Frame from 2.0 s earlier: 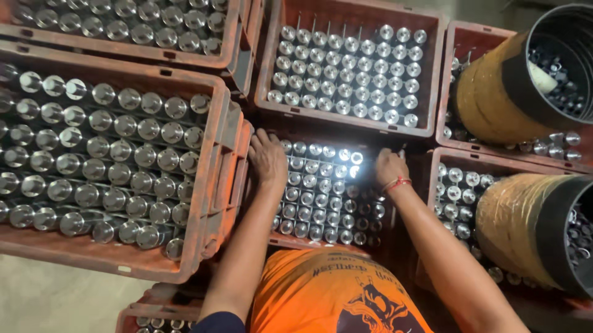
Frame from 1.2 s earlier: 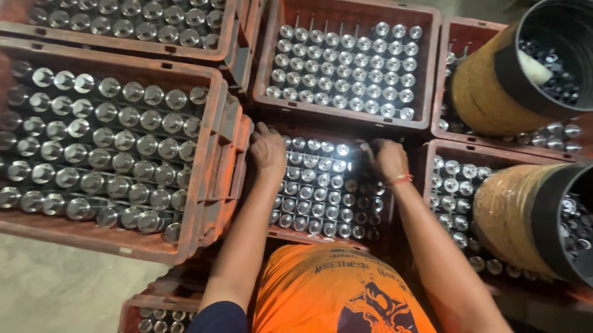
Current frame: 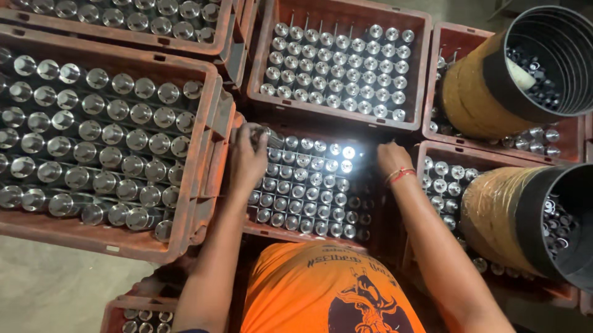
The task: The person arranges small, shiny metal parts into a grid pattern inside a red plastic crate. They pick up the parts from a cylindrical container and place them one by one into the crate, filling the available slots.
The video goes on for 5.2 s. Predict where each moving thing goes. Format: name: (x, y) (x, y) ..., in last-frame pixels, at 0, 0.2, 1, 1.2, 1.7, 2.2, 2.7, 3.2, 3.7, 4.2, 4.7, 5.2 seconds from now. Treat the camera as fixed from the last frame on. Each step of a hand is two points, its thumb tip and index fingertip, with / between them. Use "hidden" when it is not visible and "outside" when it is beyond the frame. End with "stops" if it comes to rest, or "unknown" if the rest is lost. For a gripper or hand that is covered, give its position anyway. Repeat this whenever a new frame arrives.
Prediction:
shiny metal cylinder: (270, 138) (281, 151) hidden hidden hidden (264, 137) stops
shiny metal cylinder: hidden hidden hidden hidden hidden hidden hidden hidden hidden (363, 161) (381, 171) (384, 161)
left hand: (264, 132)/(260, 125) (263, 137)/(270, 133) (279, 137)/(277, 134) (295, 143)/(287, 138) (279, 136)/(275, 128) (293, 141)/(287, 126) (290, 152)/(280, 136) (293, 154)/(286, 149) (288, 147)/(266, 132) (286, 154)/(288, 140) (303, 162)/(299, 150) (352, 173)/(357, 163)
right hand: (381, 149)/(382, 153) (380, 150)/(380, 154) (380, 148)/(381, 153) (381, 147)/(381, 155) (389, 153)/(389, 153) (342, 200)/(339, 184) (336, 196)/(330, 185) (374, 147)/(370, 143) (367, 162)/(373, 163) (364, 164)/(367, 167) (398, 169)/(398, 159) (381, 167)/(387, 147)

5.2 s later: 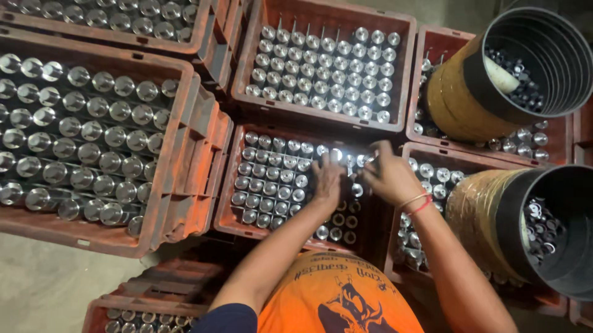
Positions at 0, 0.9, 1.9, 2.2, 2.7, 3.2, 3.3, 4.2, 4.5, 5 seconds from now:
left hand: (342, 175)/(347, 166) (345, 173)/(337, 156) (321, 186)/(316, 178) (325, 185)/(318, 183) (321, 177)/(312, 170) (329, 185)/(332, 181) (330, 188)/(334, 183) (268, 170)/(259, 169) (247, 160)/(250, 153) (261, 167)/(261, 162)
right hand: (368, 169)/(375, 149) (365, 167)/(367, 170) (361, 184)/(362, 185) (365, 182)/(366, 184) (394, 163)/(381, 161) (366, 187)/(368, 177) (368, 186)/(369, 179) (364, 199)/(367, 203) (363, 198)/(367, 201) (389, 178)/(372, 179)

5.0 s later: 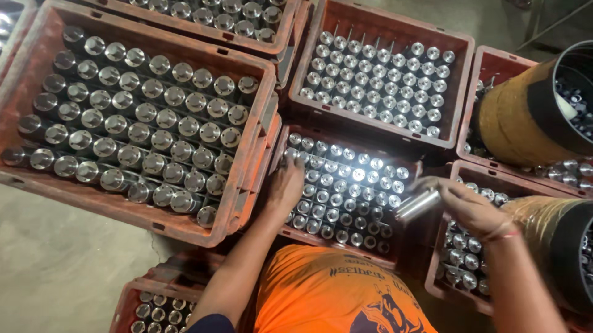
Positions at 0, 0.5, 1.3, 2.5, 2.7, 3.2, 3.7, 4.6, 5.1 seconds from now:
shiny metal cylinder: (417, 204) (394, 202) (392, 201) hidden hidden hidden hidden hidden hidden
shiny metal cylinder: hidden hidden hidden (385, 217) (381, 208) (378, 202) hidden hidden hidden
left hand: (297, 169)/(297, 163) (299, 157)/(297, 152) (306, 148)/(296, 140) (291, 152)/(289, 149) (296, 152)/(288, 145) (298, 148)/(291, 142) (290, 149)/(294, 138) (284, 165)/(281, 158) (288, 165)/(276, 153)
right hand: (438, 194)/(418, 193) (397, 214)/(393, 204) (386, 226)/(385, 214) (399, 210)/(398, 208) (395, 192)/(383, 197) (374, 216)/(372, 201) (364, 212)/(367, 215) (363, 204)/(367, 198) (325, 181)/(333, 176)

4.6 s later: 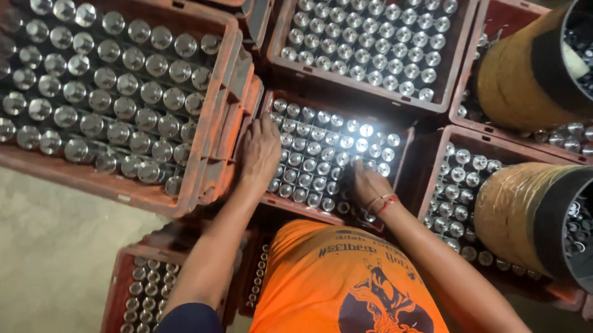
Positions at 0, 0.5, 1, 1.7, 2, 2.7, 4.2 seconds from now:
left hand: (271, 132)/(268, 125) (275, 132)/(263, 120) (274, 132)/(277, 126) (265, 149)/(262, 137) (263, 149)/(259, 140) (263, 158)/(264, 139) (284, 156)/(286, 142)
right hand: (354, 172)/(359, 166) (313, 149)/(323, 143) (294, 149)/(296, 139) (298, 143)/(303, 121) (297, 151)/(296, 140) (295, 155)/(293, 144) (313, 165)/(315, 161)

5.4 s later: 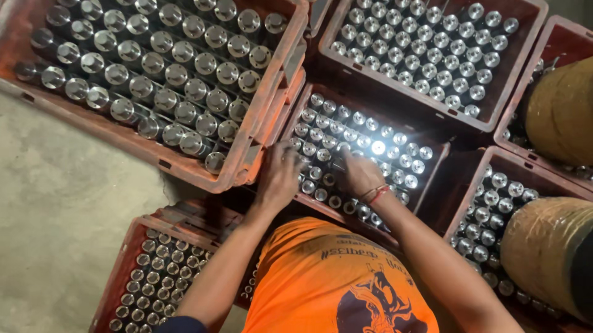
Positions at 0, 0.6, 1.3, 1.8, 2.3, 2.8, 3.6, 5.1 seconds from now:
shiny metal cylinder: hidden hidden hidden hidden (313, 174) (303, 163) hidden hidden
shiny metal cylinder: hidden hidden hidden hidden (334, 163) (322, 171) hidden hidden
left hand: (299, 161)/(294, 154) (302, 167)/(305, 153) (288, 159)/(288, 153) (290, 158)/(291, 154) (300, 155)/(302, 152) (292, 164)/(295, 155) (292, 175)/(289, 172) (298, 174)/(298, 167)
right hand: (340, 174)/(345, 153) (330, 179)/(330, 173) (334, 176)/(336, 162) (321, 168)/(320, 170) (341, 150)/(332, 153) (319, 172)/(319, 158) (354, 170)/(355, 167) (360, 172)/(356, 167)

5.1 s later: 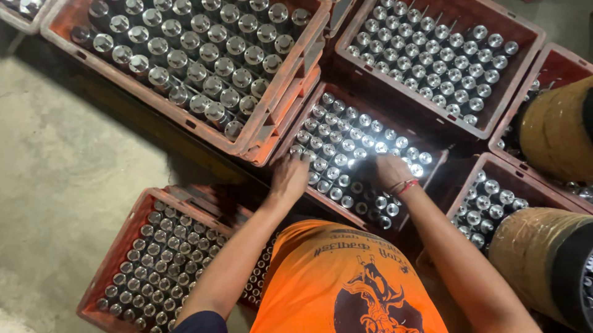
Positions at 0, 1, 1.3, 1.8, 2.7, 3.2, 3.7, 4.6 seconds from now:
left hand: (304, 168)/(304, 162) (314, 165)/(307, 161) (312, 174)/(311, 172) (297, 160)/(296, 157) (316, 183)/(325, 172) (329, 193)/(318, 187) (321, 179)/(317, 175) (328, 188)/(333, 183)
right hand: (362, 172)/(359, 168) (363, 170)/(359, 166) (384, 150)/(376, 150) (364, 179)/(368, 155) (370, 181)/(364, 177) (352, 188)/(357, 186) (380, 152)/(372, 154) (347, 208)/(349, 207)

